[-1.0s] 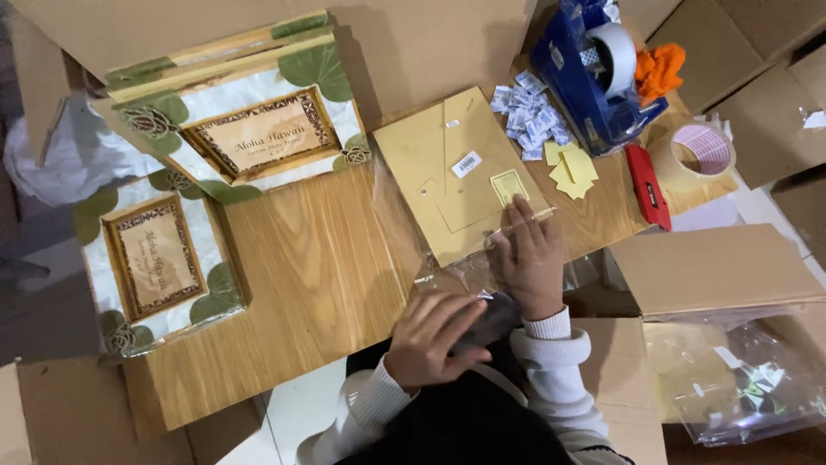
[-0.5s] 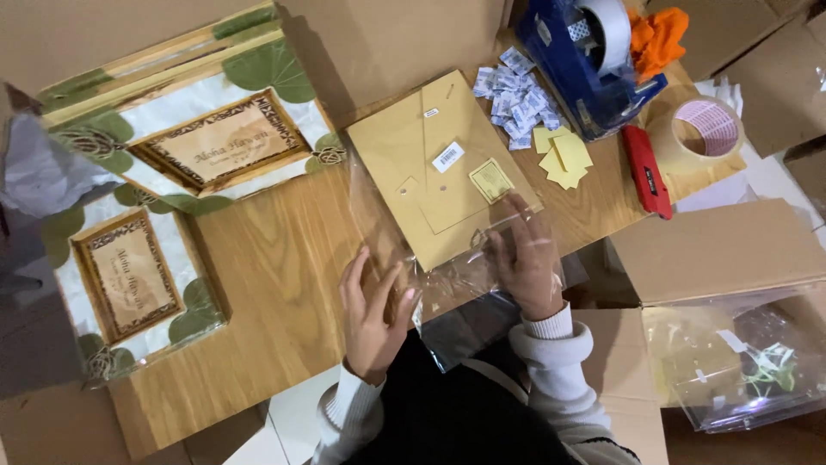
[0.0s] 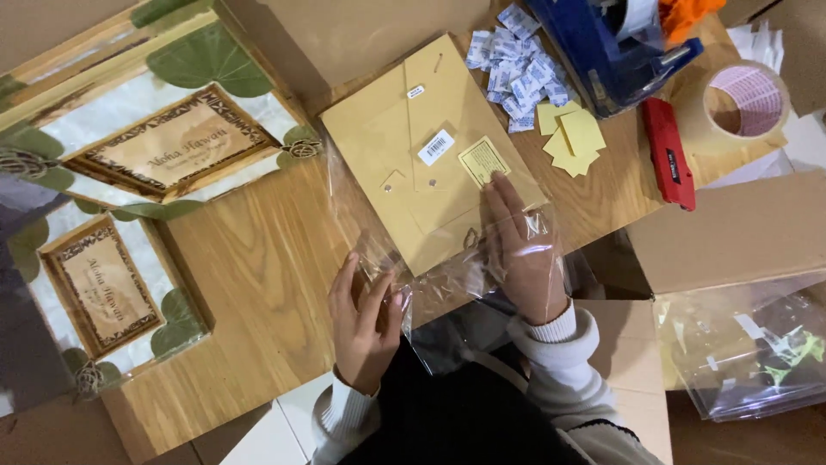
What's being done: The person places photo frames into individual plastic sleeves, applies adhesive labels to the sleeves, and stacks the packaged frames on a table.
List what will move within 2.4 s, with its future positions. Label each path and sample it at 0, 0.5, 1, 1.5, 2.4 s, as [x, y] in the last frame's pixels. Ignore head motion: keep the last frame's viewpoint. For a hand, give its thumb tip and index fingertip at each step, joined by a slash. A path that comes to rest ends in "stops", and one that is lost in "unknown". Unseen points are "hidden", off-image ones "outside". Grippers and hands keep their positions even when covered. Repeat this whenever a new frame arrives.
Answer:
yellow printed label card: [484, 163] [488, 159] [484, 144] [478, 141] [480, 151]
right hand: [490, 221]/[488, 187] [483, 218]/[493, 194] [489, 211]/[484, 175] [487, 213]/[483, 171] [528, 339]/[489, 304]

